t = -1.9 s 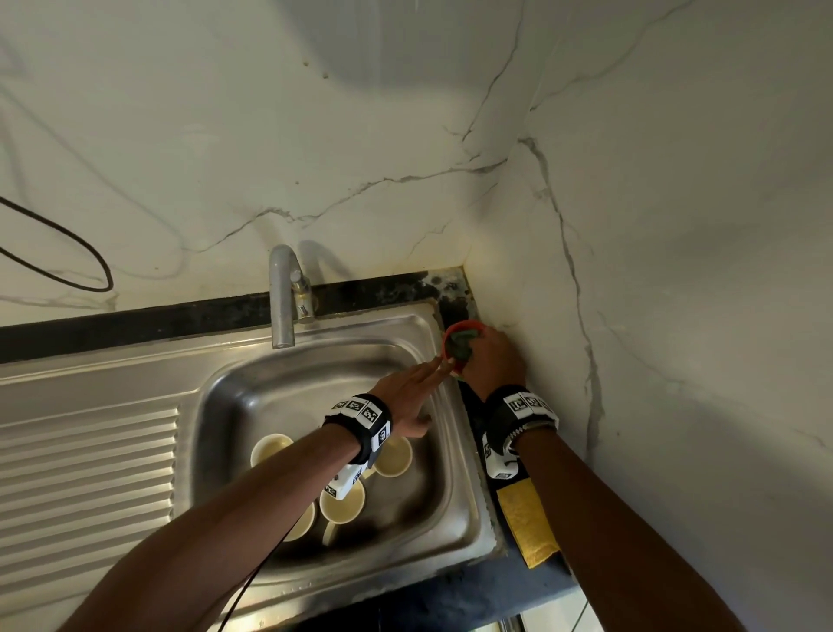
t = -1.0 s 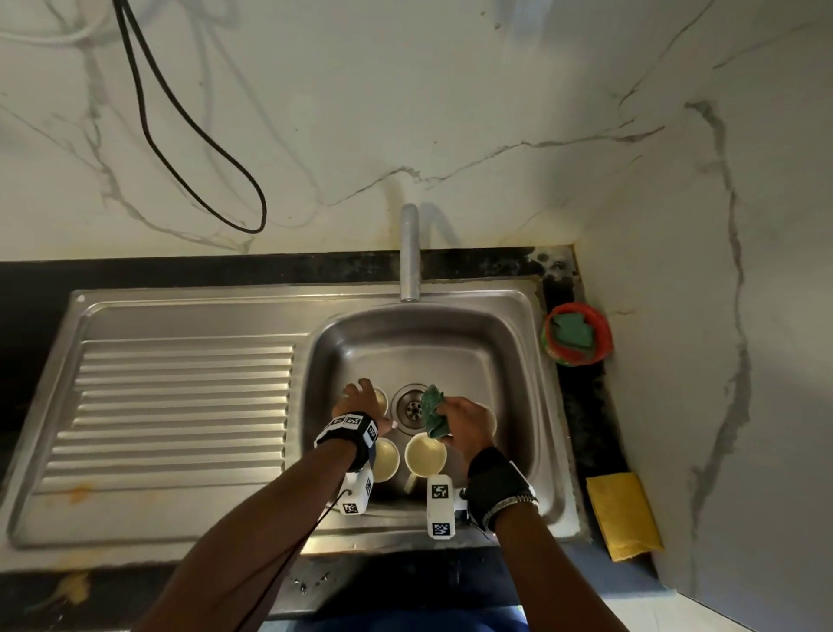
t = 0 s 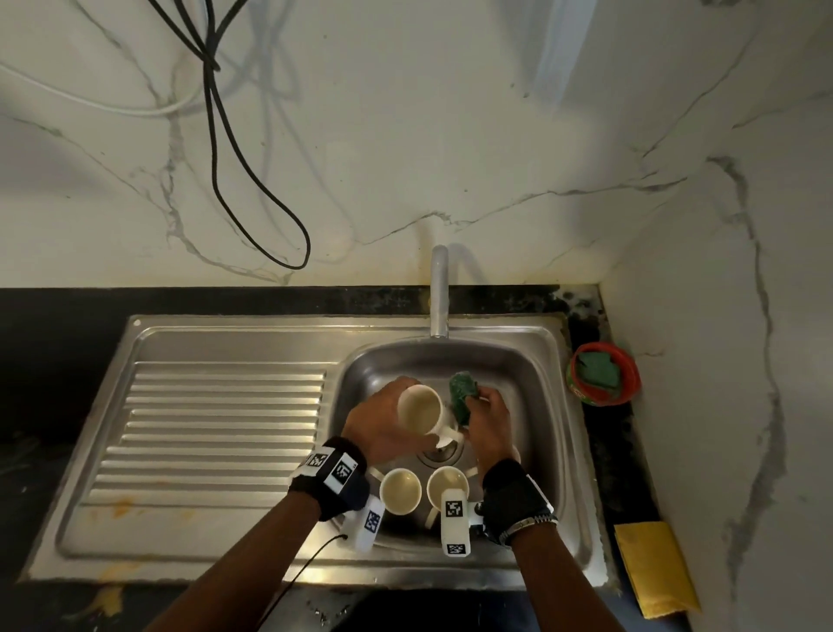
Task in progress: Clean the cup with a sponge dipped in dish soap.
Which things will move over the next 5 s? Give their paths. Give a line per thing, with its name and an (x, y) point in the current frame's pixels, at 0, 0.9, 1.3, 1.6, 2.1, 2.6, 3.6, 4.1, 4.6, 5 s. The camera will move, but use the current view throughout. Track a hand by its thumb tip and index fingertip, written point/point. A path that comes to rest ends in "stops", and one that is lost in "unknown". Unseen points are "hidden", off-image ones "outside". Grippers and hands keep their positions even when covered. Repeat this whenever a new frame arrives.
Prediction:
green scouring sponge: (462, 395) (431, 377) (429, 372) (408, 383) (386, 403) (419, 370) (416, 368) (412, 379) (386, 395) (390, 388)
cream patterned mug: (423, 412) (426, 409) (409, 410) (387, 415) (385, 398) (389, 405) (373, 393) (371, 400) (384, 382) (391, 382)
left hand: (439, 441)/(422, 395) (405, 367)/(436, 382) (401, 374)/(428, 386) (395, 376)/(425, 391) (392, 369)/(426, 388) (404, 368)/(434, 383) (363, 340)/(417, 364) (387, 348)/(415, 371) (375, 345)/(405, 362) (380, 356)/(410, 371)
right hand: (468, 396)/(469, 387) (442, 406)/(435, 381) (438, 410)/(431, 372) (423, 417)/(415, 376) (398, 452)/(392, 396) (426, 401)/(430, 364) (380, 421)/(423, 359) (381, 424)/(414, 381) (366, 438)/(380, 397) (368, 429)/(380, 384)

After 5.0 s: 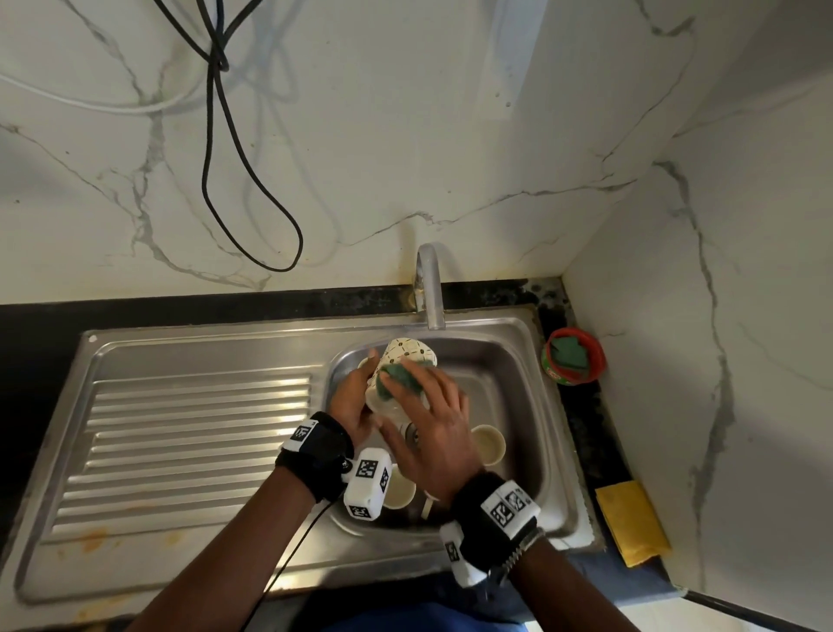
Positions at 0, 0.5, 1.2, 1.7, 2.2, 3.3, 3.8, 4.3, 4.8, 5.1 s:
green scouring sponge: (397, 379) (399, 367) (415, 353) (421, 366) (408, 359) (459, 349) (444, 375) (440, 360) (442, 372) (442, 351)
cream patterned mug: (404, 371) (397, 371) (392, 370) (407, 392) (395, 387) (399, 391) (394, 385) (398, 384) stops
left hand: (378, 351)/(406, 364) (383, 357)/(402, 363) (406, 376)/(419, 374) (397, 349)/(424, 388) (392, 350)/(426, 375) (407, 368)/(412, 372) (390, 352)/(409, 357) (399, 356)/(411, 358) (400, 356)/(401, 358) (382, 352)/(401, 369)
right hand: (379, 420)/(387, 376) (408, 395)/(398, 378) (390, 398)/(425, 340) (396, 412)/(424, 355) (412, 393)/(423, 354) (467, 369)/(462, 348) (437, 386)/(433, 372) (453, 390)/(432, 377) (442, 394)/(429, 365) (447, 375)/(439, 354)

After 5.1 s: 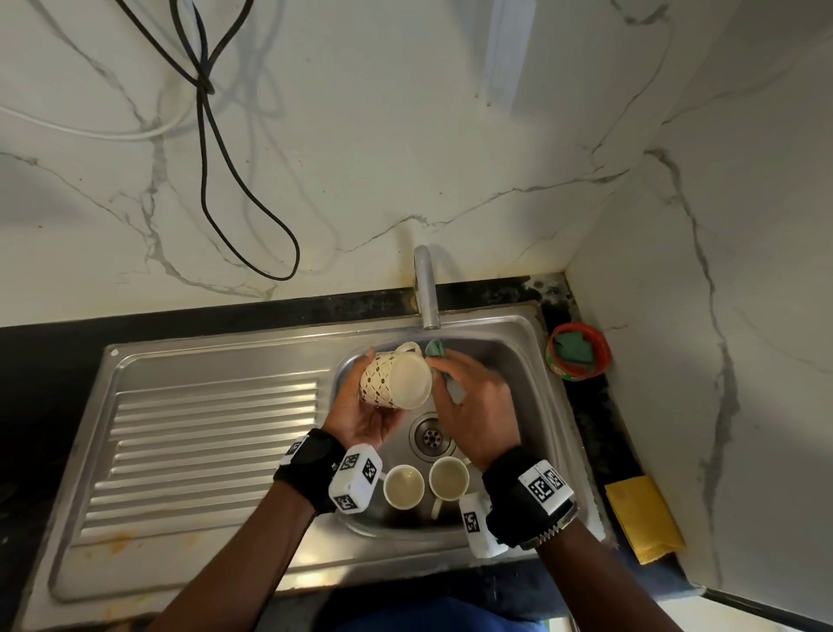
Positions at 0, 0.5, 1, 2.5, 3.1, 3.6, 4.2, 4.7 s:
green scouring sponge: (436, 351) (414, 388) (424, 378) hidden (378, 407) (375, 398) (388, 388) (377, 394)
cream patterned mug: (396, 379) (393, 380) (397, 381) (402, 379) (385, 399) (388, 385) (386, 379) (392, 383)
left hand: (379, 354)/(401, 371) (386, 359)/(424, 377) (391, 358)/(426, 376) (407, 421)/(412, 346) (382, 354)/(402, 377) (385, 344)/(398, 373) (365, 343)/(392, 375) (383, 347)/(392, 384)
right hand: (441, 374)/(433, 353) (417, 440)/(404, 387) (441, 433)/(425, 370) (418, 426)/(401, 395) (384, 457)/(375, 419) (410, 429)/(377, 395) (414, 418)/(388, 396) (396, 446)/(377, 416)

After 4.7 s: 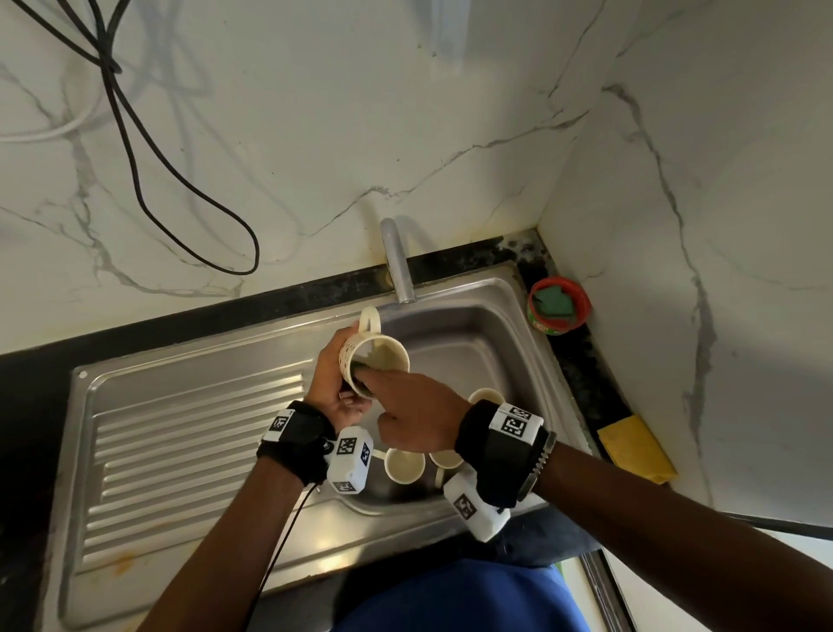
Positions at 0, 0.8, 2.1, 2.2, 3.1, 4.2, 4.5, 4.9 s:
green scouring sponge: (361, 377) (372, 367) (409, 374) (432, 387) (457, 402) (447, 349) (404, 331) (394, 353)
cream patterned mug: (374, 364) (380, 374) (396, 372) (381, 371) (366, 408) stops
cream patterned mug: (405, 465) (405, 465) (405, 465) (405, 465) (405, 461) (420, 355) (399, 347) (397, 348)
left hand: (360, 328)/(376, 364) (380, 334)/(395, 358) (384, 393)/(389, 406) (379, 395)/(383, 403) (390, 475)/(382, 456) (384, 344)/(392, 372) (377, 343)/(388, 360) (368, 344)/(384, 356)
right hand: (388, 425)/(364, 399) (383, 411)/(381, 387) (421, 385)/(405, 374) (435, 397)/(426, 391) (457, 413)/(451, 405) (405, 367)/(436, 332) (416, 379)/(414, 338) (416, 404)/(399, 357)

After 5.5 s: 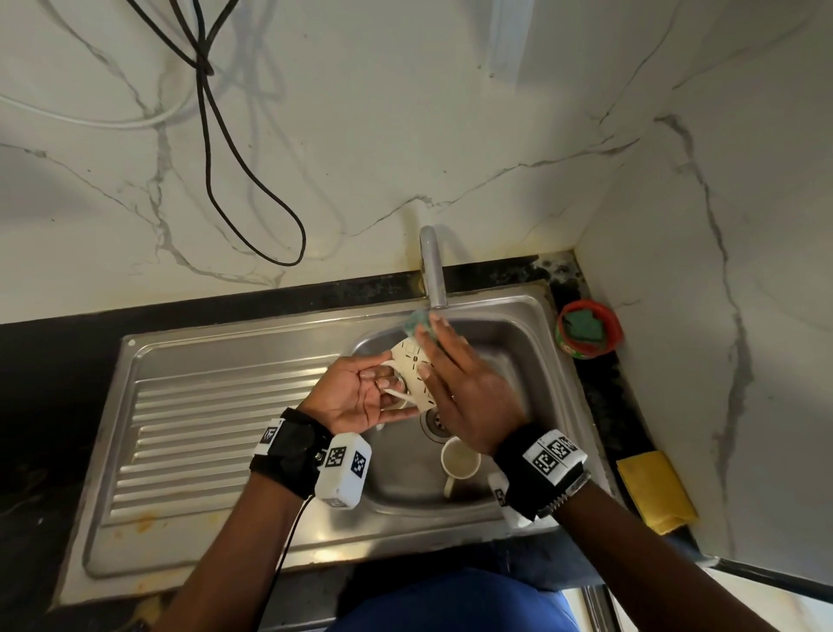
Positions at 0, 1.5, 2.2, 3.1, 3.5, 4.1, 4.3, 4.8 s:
green scouring sponge: (418, 323) (411, 320) (435, 314) (474, 357) (422, 293) (430, 329) (453, 323) (454, 327)
cream patterned mug: (415, 371) (407, 358) (430, 362) (421, 354) stops
left hand: (397, 358)/(390, 373) (394, 370)/(400, 378) (422, 371)/(395, 367) (429, 396)/(417, 335) (439, 387)/(413, 338) (440, 390)/(407, 340) (442, 391)/(409, 340) (435, 387)/(401, 343)
right hand: (428, 375)/(421, 332) (418, 367)/(426, 312) (449, 340)/(437, 308) (444, 355)/(439, 339) (441, 317)/(430, 289) (441, 331)/(429, 325) (449, 327)/(444, 325) (446, 332)/(454, 336)

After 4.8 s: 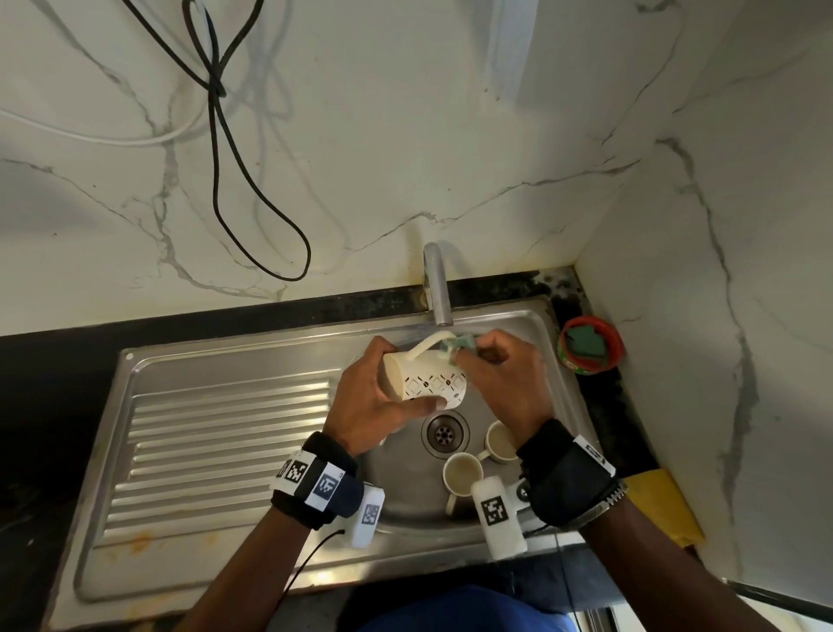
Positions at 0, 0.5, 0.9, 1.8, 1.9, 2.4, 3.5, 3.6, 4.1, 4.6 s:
green scouring sponge: (461, 345) (432, 374) (418, 379) (390, 390) (403, 406) (396, 406) hidden hidden hidden (460, 421)
cream patterned mug: (427, 378) (405, 375) (412, 381) (395, 385) (399, 392) (402, 399) (400, 397) (407, 403) (434, 422) (420, 451)
left hand: (442, 406)/(407, 361) (388, 344)/(413, 356) (399, 339)/(423, 362) (386, 342)/(423, 370) (388, 353)/(418, 390) (397, 361)/(412, 402) (394, 378)/(417, 378) (395, 393)/(414, 371) (414, 433)/(414, 442) (405, 460)/(408, 459)
right hand: (453, 350)/(460, 354) (429, 385)/(414, 354) (412, 428)/(392, 401) (410, 425)/(393, 406) (421, 431)/(408, 419) (421, 448)/(403, 418) (393, 395)/(386, 399) (397, 385)/(387, 392) (452, 450)/(426, 420) (461, 433)/(451, 422)

